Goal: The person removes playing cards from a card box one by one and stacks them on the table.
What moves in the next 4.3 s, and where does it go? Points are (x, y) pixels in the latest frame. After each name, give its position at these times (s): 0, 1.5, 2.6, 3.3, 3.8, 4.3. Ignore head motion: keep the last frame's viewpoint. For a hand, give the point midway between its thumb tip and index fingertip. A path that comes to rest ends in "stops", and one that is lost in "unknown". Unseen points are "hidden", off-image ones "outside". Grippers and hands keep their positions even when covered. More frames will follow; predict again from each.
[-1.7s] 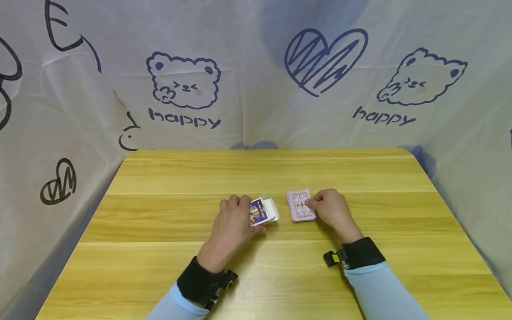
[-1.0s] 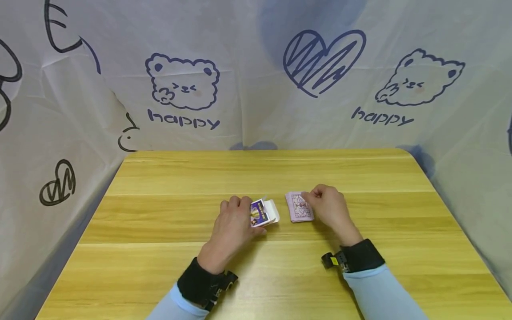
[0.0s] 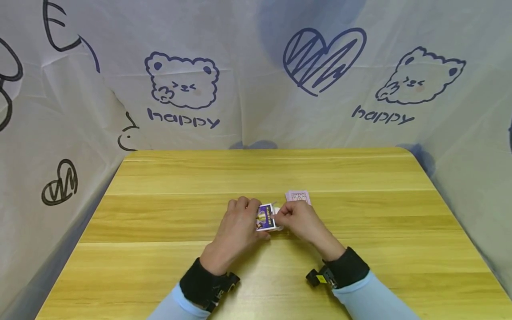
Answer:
pink-backed playing card: (276, 214) (274, 205) (303, 189) (302, 202) stops
right hand: (274, 217) (276, 206) (306, 189) (304, 198) stops

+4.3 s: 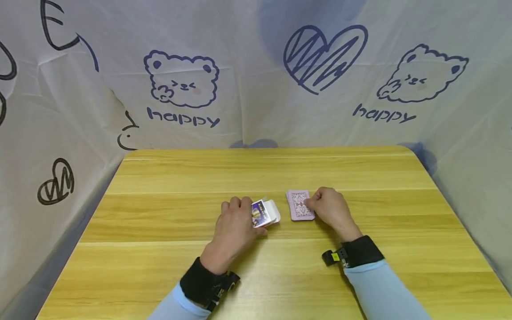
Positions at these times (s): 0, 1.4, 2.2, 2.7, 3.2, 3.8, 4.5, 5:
pink-backed playing card: hidden (277, 215) (276, 216) (272, 210) (278, 202) (300, 201) (296, 204) (295, 204)
right hand: (305, 201) (272, 216) (275, 215) (276, 212) (284, 198) (307, 188) (300, 193) (301, 195)

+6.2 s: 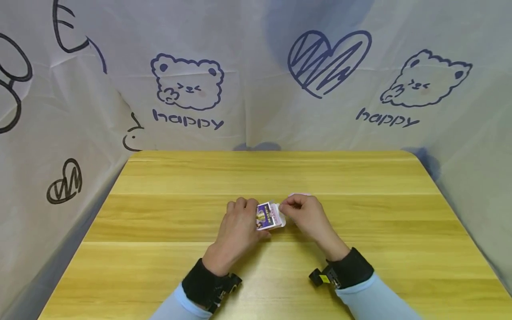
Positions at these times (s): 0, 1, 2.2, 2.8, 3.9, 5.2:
pink-backed playing card: hidden (278, 208) (297, 186) (305, 201) (302, 207) (298, 204)
right hand: (279, 205) (280, 207) (300, 188) (307, 193) (307, 200) (273, 215)

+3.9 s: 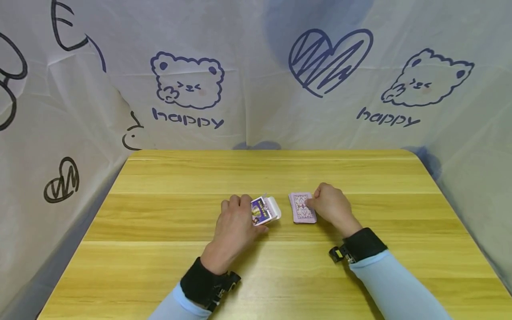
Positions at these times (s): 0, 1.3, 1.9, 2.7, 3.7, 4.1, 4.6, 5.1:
pink-backed playing card: hidden (276, 213) (276, 210) (275, 205) (288, 191) (300, 189) (306, 201) (304, 203)
right hand: (307, 200) (273, 215) (277, 209) (275, 210) (289, 193) (301, 186) (306, 195) (304, 198)

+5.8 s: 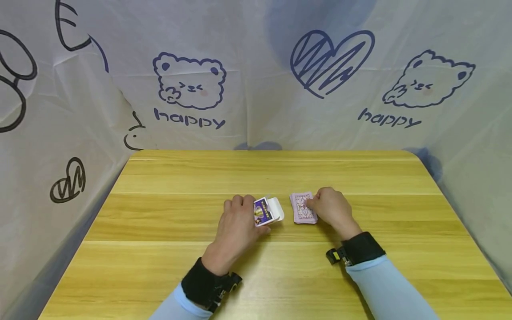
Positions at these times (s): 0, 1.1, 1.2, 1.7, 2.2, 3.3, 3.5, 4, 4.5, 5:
pink-backed playing card: (304, 207) (302, 196) (302, 196) (302, 196) (302, 196) (302, 196) (302, 196) (302, 196) hidden hidden
pink-backed playing card: hidden hidden hidden (282, 216) (282, 216) (278, 203) (281, 201) (302, 201) (304, 207) (302, 208)
right hand: (307, 203) (277, 207) (276, 210) (275, 215) (276, 214) (280, 205) (285, 197) (305, 189) (303, 191) (300, 194)

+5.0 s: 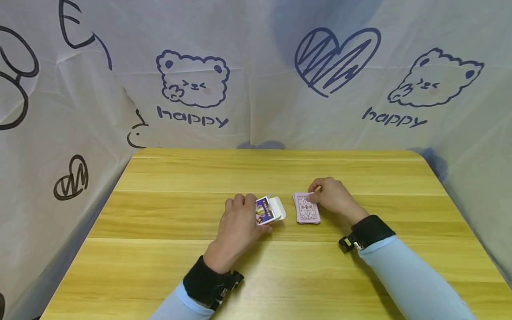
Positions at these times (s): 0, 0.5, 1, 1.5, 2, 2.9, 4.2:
pink-backed playing card: hidden hidden hidden (281, 216) (279, 213) (279, 202) (310, 203)
right hand: (304, 194) (306, 194) (296, 189) (278, 216) (278, 215) (285, 202) (311, 188)

